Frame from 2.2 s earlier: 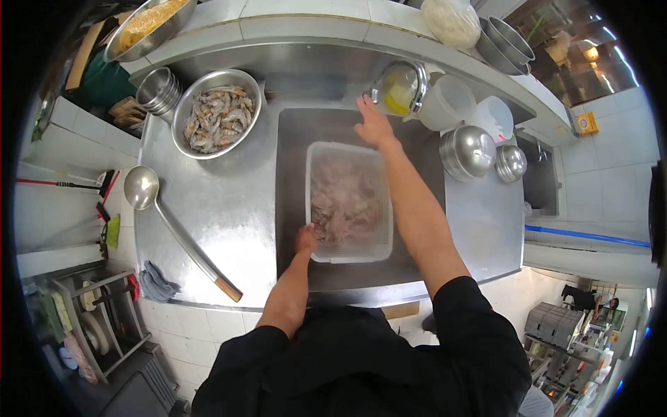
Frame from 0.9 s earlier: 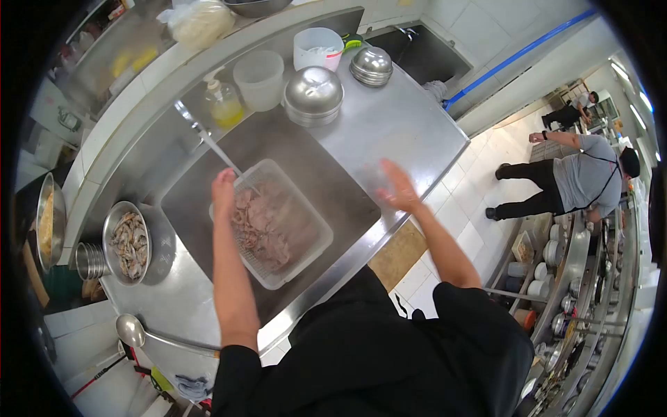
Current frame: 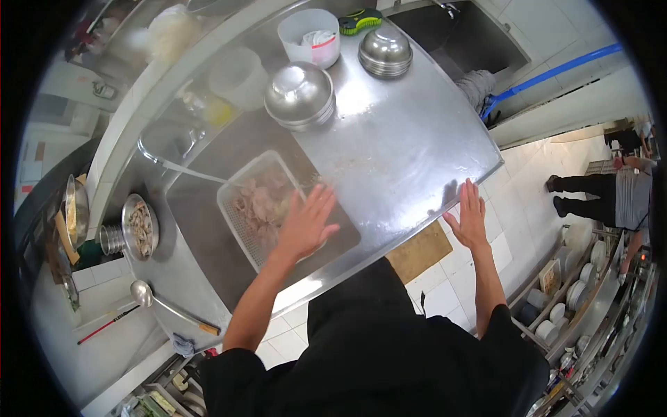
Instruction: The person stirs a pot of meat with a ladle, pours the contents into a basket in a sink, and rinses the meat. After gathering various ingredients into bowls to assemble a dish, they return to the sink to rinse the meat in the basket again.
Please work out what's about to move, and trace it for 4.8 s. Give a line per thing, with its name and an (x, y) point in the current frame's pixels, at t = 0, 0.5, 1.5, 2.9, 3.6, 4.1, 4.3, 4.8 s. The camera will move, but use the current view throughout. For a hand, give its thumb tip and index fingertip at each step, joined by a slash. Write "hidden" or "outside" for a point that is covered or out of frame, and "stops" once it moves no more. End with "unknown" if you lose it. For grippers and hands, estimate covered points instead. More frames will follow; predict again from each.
white plastic basket of meat: (267, 210) (267, 210) (267, 210) (268, 209) (277, 195) stops
left hand: (336, 228)/(332, 196) (233, 180)/(226, 159) (204, 160)/(207, 153) (256, 253)/(255, 253) (191, 180)/(194, 173) (179, 157)/(185, 143) (190, 146)/(191, 137) (278, 234)/(277, 231)
right hand: (441, 212)/(462, 182) (296, 176)/(318, 145) (317, 174)/(347, 153) (217, 191)/(223, 192) (195, 170)/(199, 171) (182, 163)/(191, 161) (181, 173)/(190, 166) (307, 227)/(309, 227)

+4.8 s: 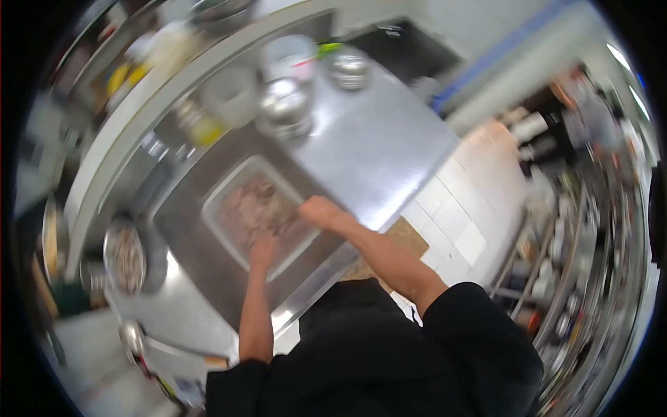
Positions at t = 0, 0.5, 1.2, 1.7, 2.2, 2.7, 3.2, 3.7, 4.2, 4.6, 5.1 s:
left hand: (273, 245)/(270, 243) (388, 244)/(382, 239) (528, 191)/(528, 183) (509, 178)/(502, 181) (513, 153)/(507, 156) (543, 131)/(541, 132) (538, 160)/(533, 160) (538, 160)/(532, 157) (532, 143)/(530, 145) (540, 134)/(537, 134) (551, 166)/(550, 169)
right hand: (308, 219)/(310, 219) (439, 240)/(439, 237) (500, 299)/(496, 301) (524, 238)/(521, 241) (550, 175)/(547, 179) (547, 183)/(540, 189) (547, 186)/(544, 192) (553, 187)/(547, 193) (547, 203)/(543, 204) (584, 223)/(583, 224) (588, 209)/(587, 210)

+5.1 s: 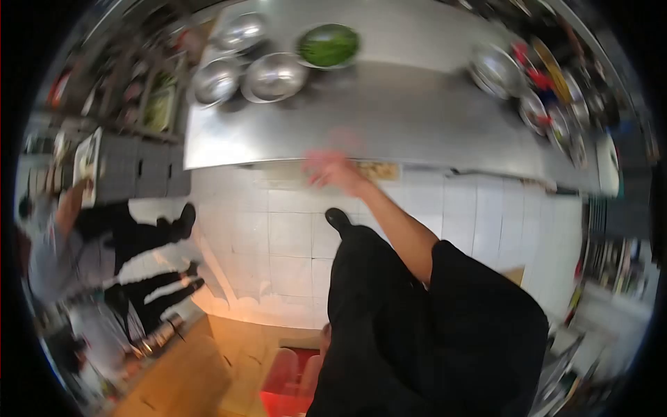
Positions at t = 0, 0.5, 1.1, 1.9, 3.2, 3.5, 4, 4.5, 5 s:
steel bowl for chopped greens: hidden hidden hidden hidden (533, 155) (542, 164) (537, 207) (541, 200) (526, 215)
steel bowl for diced meat: hidden hidden hidden hidden hidden hidden hidden (552, 190) (533, 211)
left hand: (330, 326)/(328, 317) (294, 239)/(293, 231) (393, 309)/(389, 311) (479, 224)/(477, 226) (527, 235)/(524, 235) (544, 219)/(537, 215) (536, 213)/(531, 211) (541, 206)/(533, 199) (526, 223)/(521, 212)
right hand: (314, 168)/(305, 157) (406, 285)/(397, 277) (508, 237)/(506, 238) (532, 167)/(532, 168) (539, 161)/(538, 163) (548, 171)/(546, 168) (564, 161)/(565, 156) (557, 205)/(557, 201) (524, 157)/(523, 152)

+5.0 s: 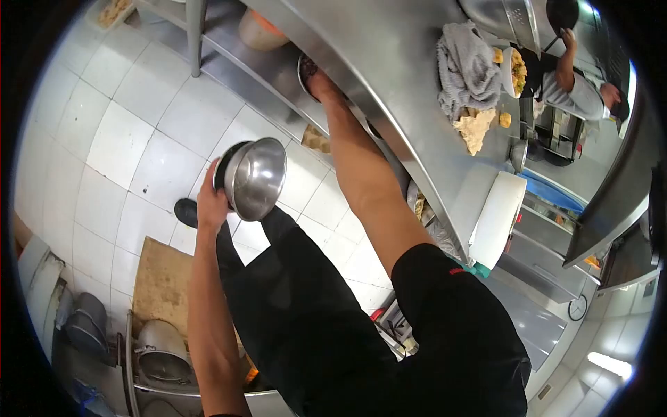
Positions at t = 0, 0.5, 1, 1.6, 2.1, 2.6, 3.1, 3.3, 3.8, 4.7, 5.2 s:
steel bowl for chopped greens: (228, 175) (246, 160) (237, 158) (230, 165) (217, 174) (230, 198) (282, 211) (289, 220) (330, 207) (346, 195) (358, 193)
steel bowl for diced meat: (257, 178) (277, 161) (270, 149) (266, 154) (253, 161) (290, 175) (315, 202) (310, 248) (347, 231) (361, 218) (371, 218)
left hand: (219, 193)/(217, 159) (245, 175)/(240, 149) (233, 166)/(232, 147) (236, 169)/(236, 156) (223, 173)/(227, 160) (201, 201)/(206, 184) (257, 202)/(253, 192) (265, 216)/(264, 210) (311, 206)/(304, 191) (325, 202)/(319, 189) (340, 198)/(332, 183)
right hand: (317, 69)/(321, 60) (326, 71)/(327, 65) (275, 137)/(273, 121) (324, 67)/(328, 59) (277, 139)/(283, 122) (309, 177)/(306, 166) (313, 198)/(305, 188) (374, 115)/(380, 101) (394, 105)/(394, 99) (398, 147)/(403, 133) (397, 151)/(400, 139)

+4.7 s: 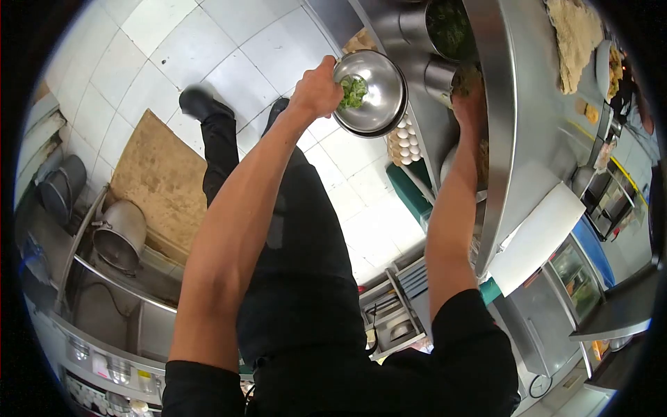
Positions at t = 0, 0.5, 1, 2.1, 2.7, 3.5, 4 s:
steel bowl for chopped greens: (366, 92) (384, 97) (392, 81) (319, 25) hidden hidden hidden
steel bowl for diced meat: (375, 132) (388, 139) (390, 127) (334, 95) hidden hidden hidden
left hand: (333, 86)/(333, 72) (356, 90)/(354, 72) (364, 74)/(360, 58) (276, 27)/(278, 7) unknown
right hand: (457, 79)/(468, 69) (454, 88)/(462, 78) (428, 87)/(436, 75) (349, 20)/(350, 1) unknown

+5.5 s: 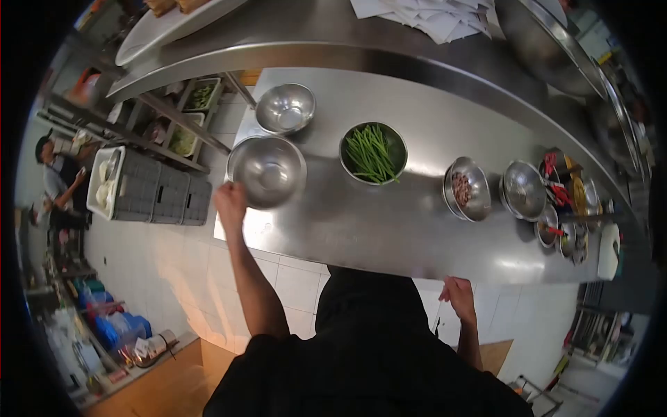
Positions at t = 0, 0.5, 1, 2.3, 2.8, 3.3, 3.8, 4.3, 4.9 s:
steel bowl of green beans: (373, 153) (373, 153) (373, 153) (375, 200) (541, 315) (586, 290) (607, 256) hidden hidden
empty steel bowl: (266, 172) (247, 166) (245, 166) (247, 247) (387, 259) (440, 241) (451, 251) (400, 331) (217, 347)
left hand: (238, 184)/(238, 196) (317, 289)/(311, 293) (292, 304)/(293, 298) (236, 240)/(243, 237) (378, 251)/(385, 242) (441, 248)/(435, 238) (455, 267)/(447, 256) (384, 342)/(382, 327) (225, 359)/(219, 351)
right hand: (444, 282)/(439, 287) (343, 278)/(341, 253) (266, 142)/(264, 134) (392, 225)/(393, 220) (535, 335)/(536, 332) (580, 297)/(579, 296) (577, 292)/(580, 294) (445, 319)/(443, 319) (301, 296)/(302, 286)

